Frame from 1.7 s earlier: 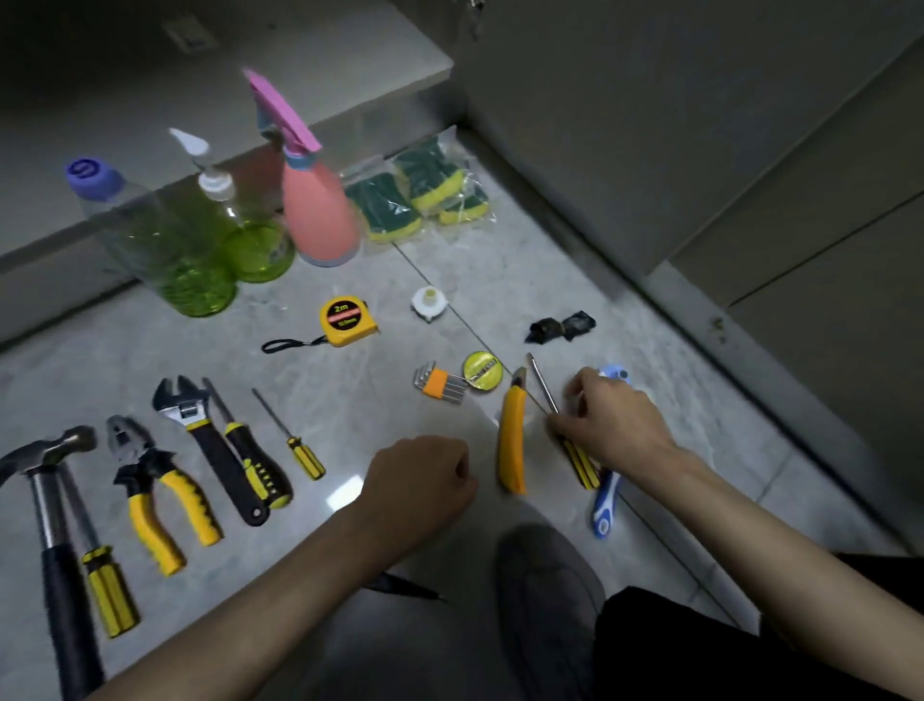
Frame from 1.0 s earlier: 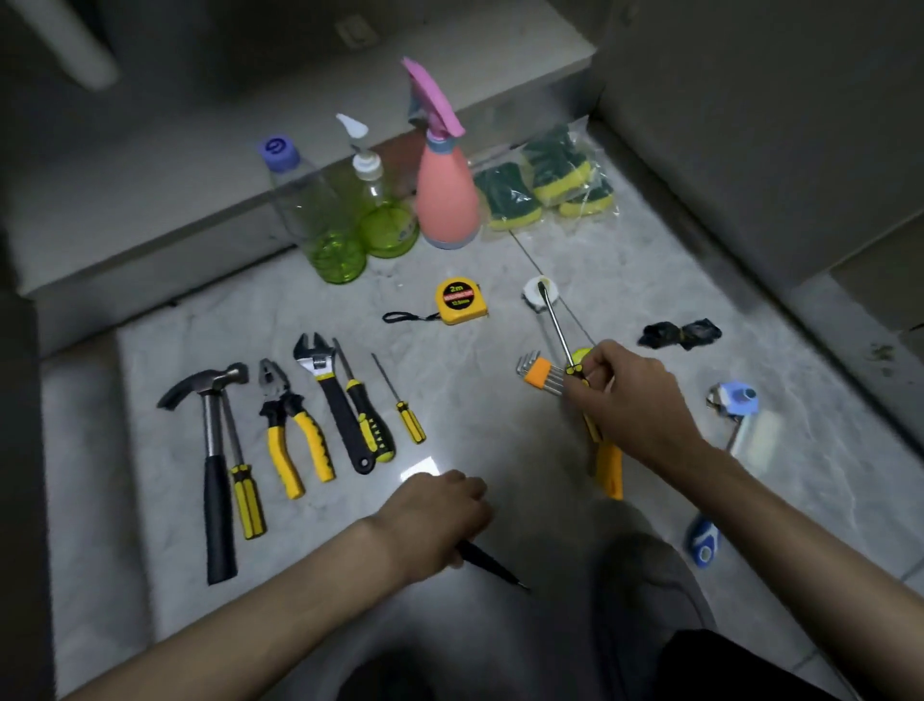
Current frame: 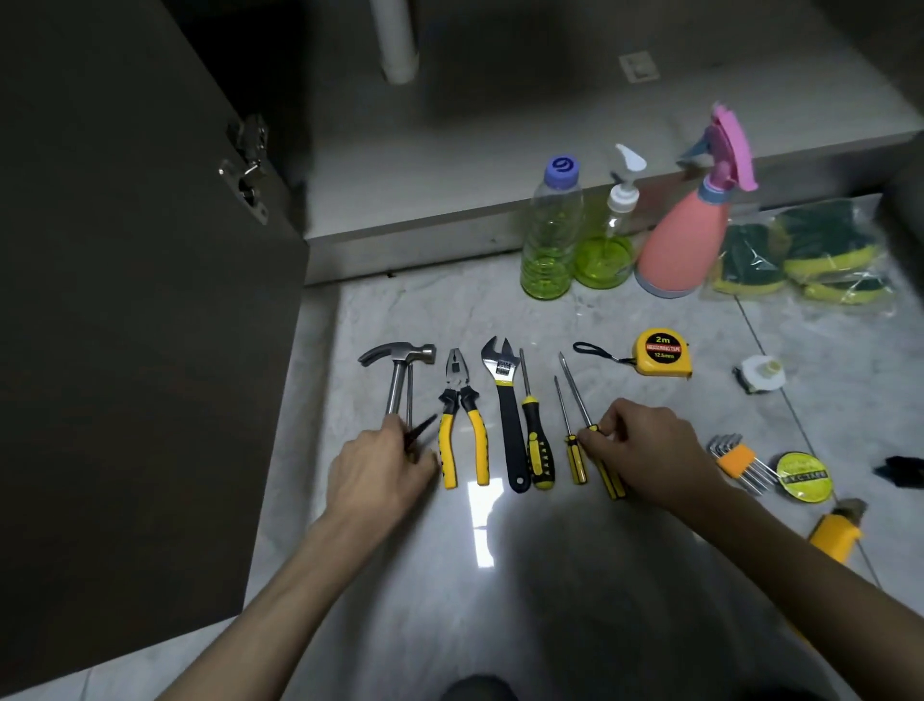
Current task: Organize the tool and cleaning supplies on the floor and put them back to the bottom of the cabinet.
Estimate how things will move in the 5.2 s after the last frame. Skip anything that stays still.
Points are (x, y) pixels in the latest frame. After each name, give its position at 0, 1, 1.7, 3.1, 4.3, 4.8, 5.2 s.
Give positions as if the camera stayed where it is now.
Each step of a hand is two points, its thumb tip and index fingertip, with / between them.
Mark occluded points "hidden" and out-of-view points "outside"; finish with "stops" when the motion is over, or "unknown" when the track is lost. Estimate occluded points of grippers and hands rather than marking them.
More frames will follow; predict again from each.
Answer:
claw hammer with black handle: (394, 405) (394, 405) (394, 405) (409, 418) (427, 436) stops
yellow striped screwdriver with dark shaft: (410, 419) (543, 423) (556, 433) stops
black tweezers: (419, 431) (542, 417) (562, 408) (627, 450) (612, 448) stops
hex key set in orange holder: (739, 461) (739, 461) (739, 461) hidden (719, 459) (650, 455) (647, 448)
left hand: (428, 444)/(401, 443) (541, 430)/(514, 449) (568, 412)/(546, 441) (415, 412)/(400, 411) (660, 367)/(666, 343) (657, 382)/(674, 337) (673, 385)/(684, 344)
right hand: (582, 428)/(610, 439) (610, 445)/(624, 446) (591, 434)/(609, 437) (612, 391)/(633, 415) (738, 468)/(738, 448) (669, 437)/(668, 437) (754, 453)/(780, 426)

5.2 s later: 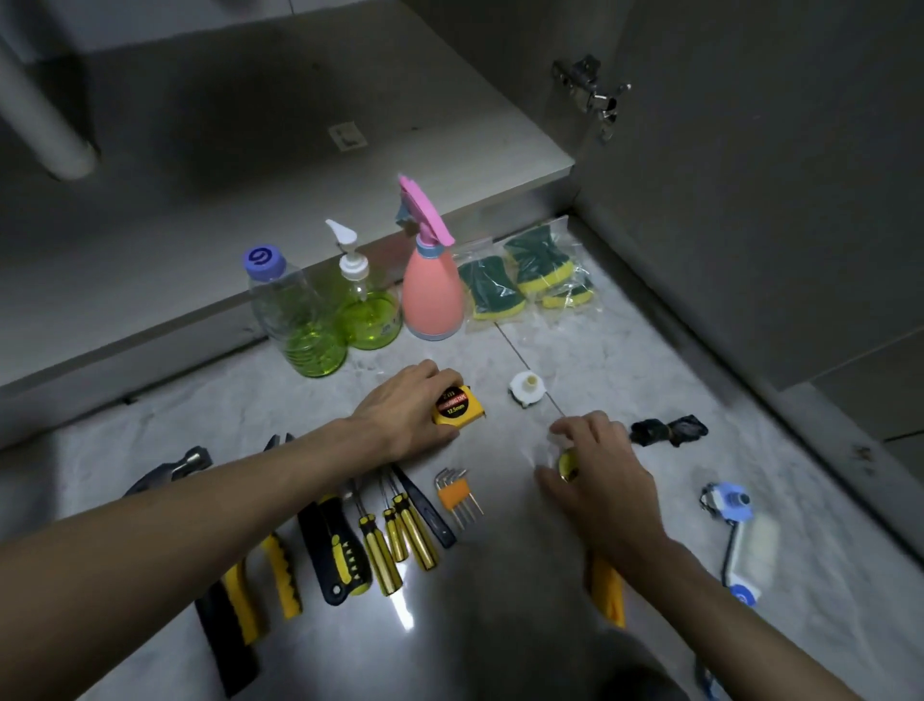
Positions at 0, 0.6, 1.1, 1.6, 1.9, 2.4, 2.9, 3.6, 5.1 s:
yellow tape measure: (458, 405) (470, 410) (472, 408) (461, 419) (461, 419) (461, 419) (468, 397) (497, 390) (480, 409)
tape roll with yellow-green label: (569, 464) (502, 455) stops
yellow utility knife: (606, 578) (606, 578) (631, 558) (603, 468) (553, 452) (551, 422) (541, 419) (531, 431) (531, 431)
white plastic cap fitting: (527, 387) (527, 387) (527, 387) (531, 389) (542, 363) stops
blue plastic cap fitting: (728, 502) (728, 502) (728, 502) (728, 502) (728, 502) (728, 502) (728, 502) (728, 502) (576, 394)
left hand: (461, 426)/(460, 383) (473, 413)/(468, 385) (484, 421)/(488, 382) (530, 407)/(546, 371) (547, 383)/(553, 355) (540, 358)/(525, 329) (483, 411)/(475, 365) (520, 387)/(529, 357) (546, 368)/(544, 355)
right hand: (536, 468)/(549, 435) (486, 471)/(493, 422) (597, 540)/(634, 495) (613, 465)/(604, 481) (576, 452)/(561, 450) (565, 427)/(568, 426) (550, 452)/(555, 445) (581, 438)/(590, 438) (567, 397)/(574, 358)

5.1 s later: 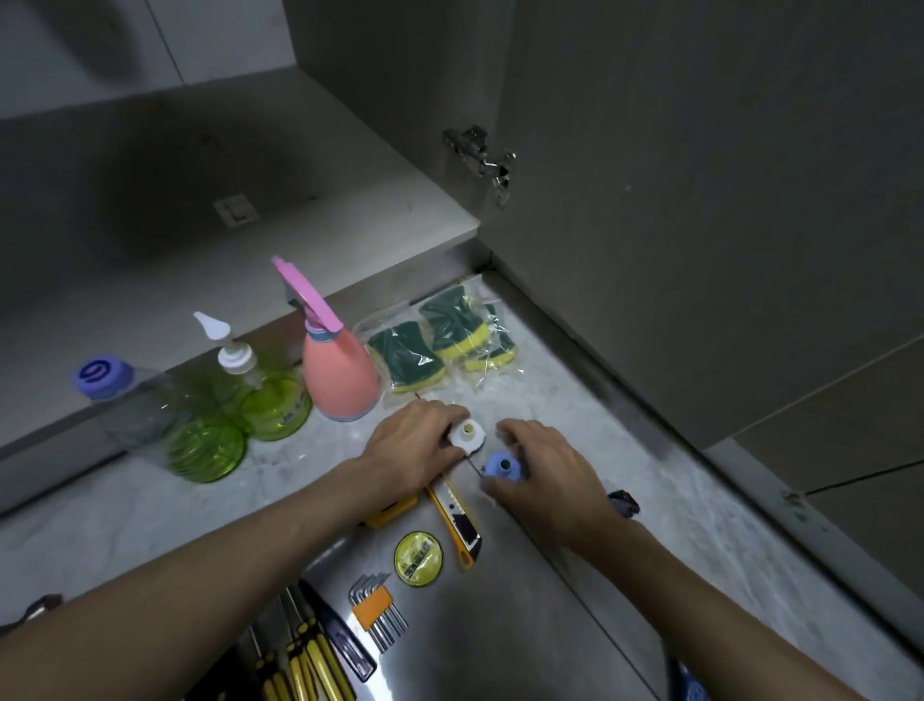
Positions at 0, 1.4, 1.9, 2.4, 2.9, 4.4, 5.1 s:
black rolled plastic bag: (622, 503) (532, 458) (553, 483) (561, 509) (565, 519) stops
blue and white scrub brush: (689, 682) outside (694, 599) (627, 560) (632, 584) hidden hidden
clear bottle with purple cap: (163, 423) (163, 423) (163, 423) (163, 423) (163, 423) (14, 375) (108, 221)
pump bottle of green soap: (264, 395) (264, 395) (264, 395) (264, 395) (264, 395) (194, 347) (308, 199)
left hand: (467, 443)/(465, 427) (535, 456)/(547, 429) (555, 474)/(571, 473) (553, 498)/(587, 486) (385, 436)/(400, 421) outside (47, 131)/(20, 126)
right hand: (491, 474)/(497, 428) (663, 614)/(730, 594) (658, 577)/(686, 558) (603, 526)/(654, 507) (471, 460)/(469, 444) (87, 215)/(142, 254) (260, 78)/(285, 100)

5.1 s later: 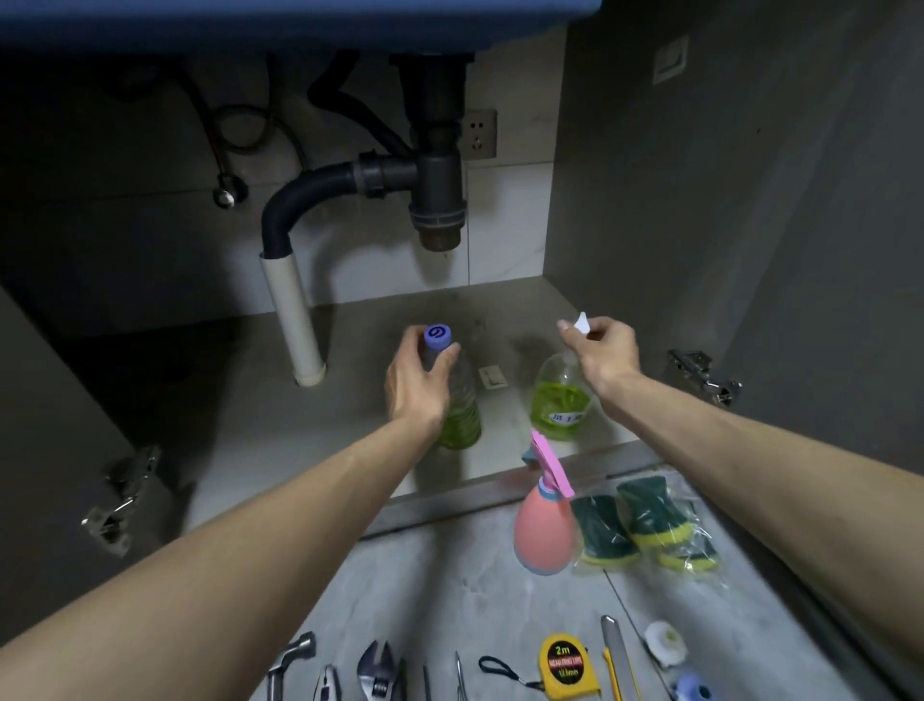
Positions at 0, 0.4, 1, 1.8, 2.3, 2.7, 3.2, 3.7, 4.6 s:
clear bottle with purple cap: (452, 390) (476, 388) (471, 383) (577, 316) (588, 306) stops
pump bottle of green soap: (562, 390) (566, 409) (563, 408) (598, 386) (614, 354) stops
pink spray bottle: (546, 520) (546, 520) (546, 520) (546, 520) (546, 520) (546, 520) (541, 511) (651, 381) (649, 372)
left hand: (451, 346)/(438, 340) (487, 344)/(471, 339) (490, 405)/(464, 369) (583, 347)/(575, 326) (585, 340)/(581, 318) (554, 332)/(555, 320) (490, 468)/(507, 461) (591, 355)/(594, 335) (628, 312)/(633, 294)
right hand: (560, 321)/(569, 332) (555, 364)/(565, 361) (546, 407)/(585, 386) (576, 402)/(623, 363) (593, 365)/(645, 340) (599, 388)/(639, 365) (533, 490)/(537, 470) (646, 347)/(675, 351) (619, 396)/(674, 390)

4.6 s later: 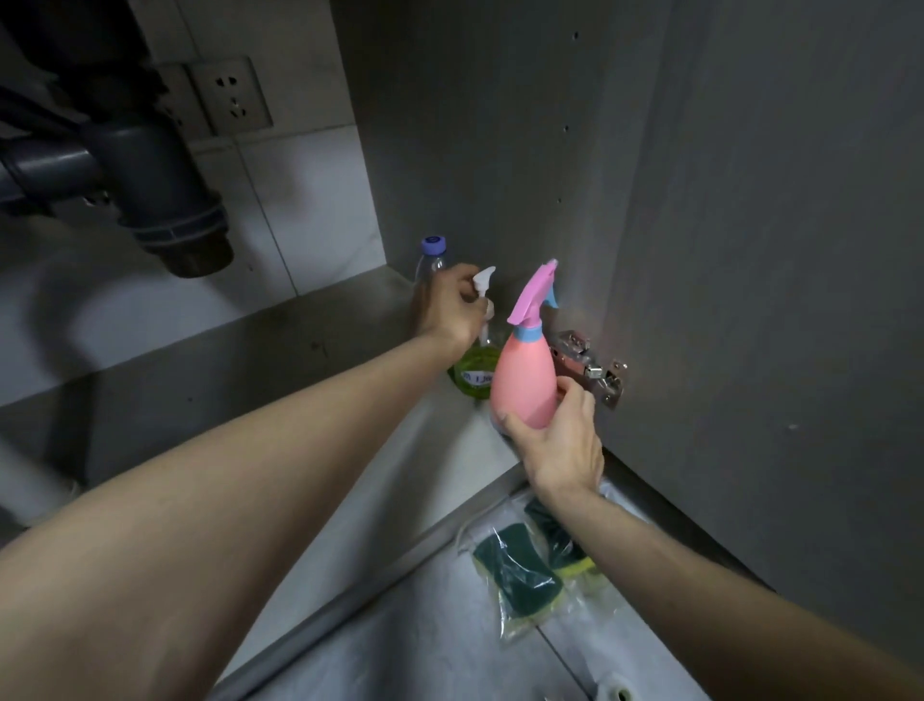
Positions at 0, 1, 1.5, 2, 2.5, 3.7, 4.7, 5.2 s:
wrapped green and yellow sponge: (517, 572) (528, 569) (514, 582) (312, 555) (345, 445) (460, 409) (449, 419) (449, 419)
wrapped green and yellow sponge: (560, 538) (580, 519) (564, 501) (429, 425) (431, 416) (465, 433) stops
wrapped green and yellow sponge: (615, 567) (615, 567) (615, 567) (615, 567) (615, 567) (578, 530) (429, 390) (429, 390)
left hand: (484, 302)/(484, 279) (537, 564)/(507, 549) (541, 620)/(498, 561) (317, 558)/(306, 516) (352, 433)/(326, 428) (449, 409)/(421, 387) outside outside
right hand: (500, 410)/(557, 382) (580, 559)/(598, 517) (577, 547)/(587, 505) (434, 440)/(449, 405) (440, 453)/(441, 419) (581, 580)/(586, 525) (167, 662)/(178, 646) outside

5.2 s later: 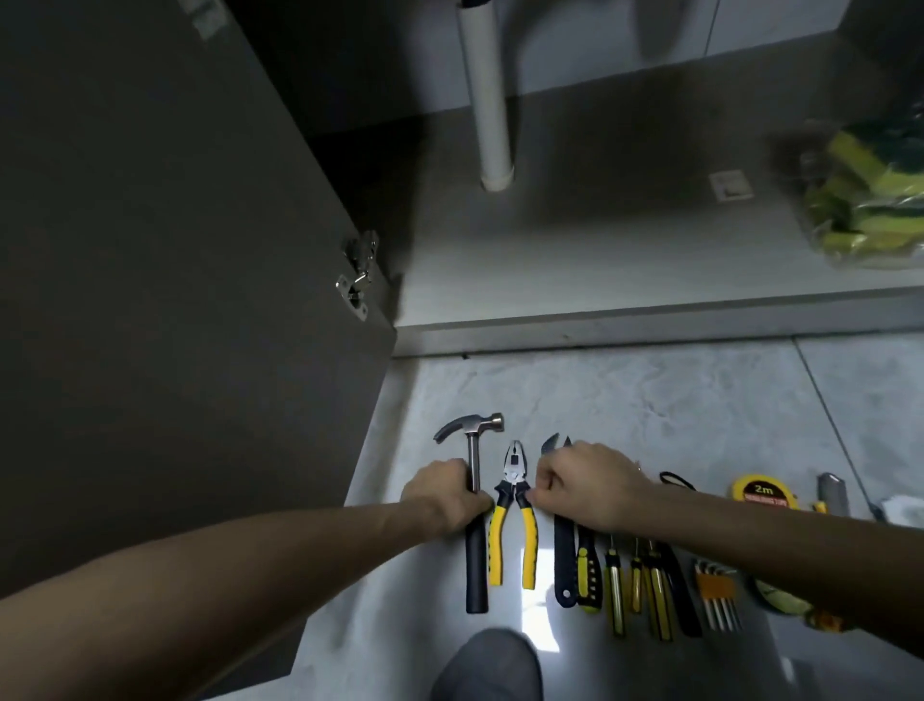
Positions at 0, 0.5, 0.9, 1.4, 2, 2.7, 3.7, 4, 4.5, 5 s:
claw hammer with black handle: (475, 506) (457, 423) (465, 298) (471, 274) (473, 263) (447, 245) stops
yellow-handled pliers: (513, 509) (515, 507) (551, 436) (576, 263) (542, 260) (537, 257) (477, 253) stops
left hand: (489, 496)/(468, 492) (472, 414)/(459, 420) (477, 282)/(473, 297) (479, 254)/(470, 271) (483, 256)/(459, 266) (452, 239)/(436, 253) (444, 234)/(434, 236) (538, 253)/(532, 259) (577, 505)/(549, 513) (582, 512)/(552, 513)
right hand: (527, 493)/(550, 499) (534, 515)/(554, 512) (556, 438)/(576, 460) (586, 251)/(599, 258) (554, 241)/(571, 259) (516, 285)/(553, 259) (472, 282)/(490, 275) (577, 332)/(562, 332) (610, 554)/(618, 564) (814, 545)/(831, 535)

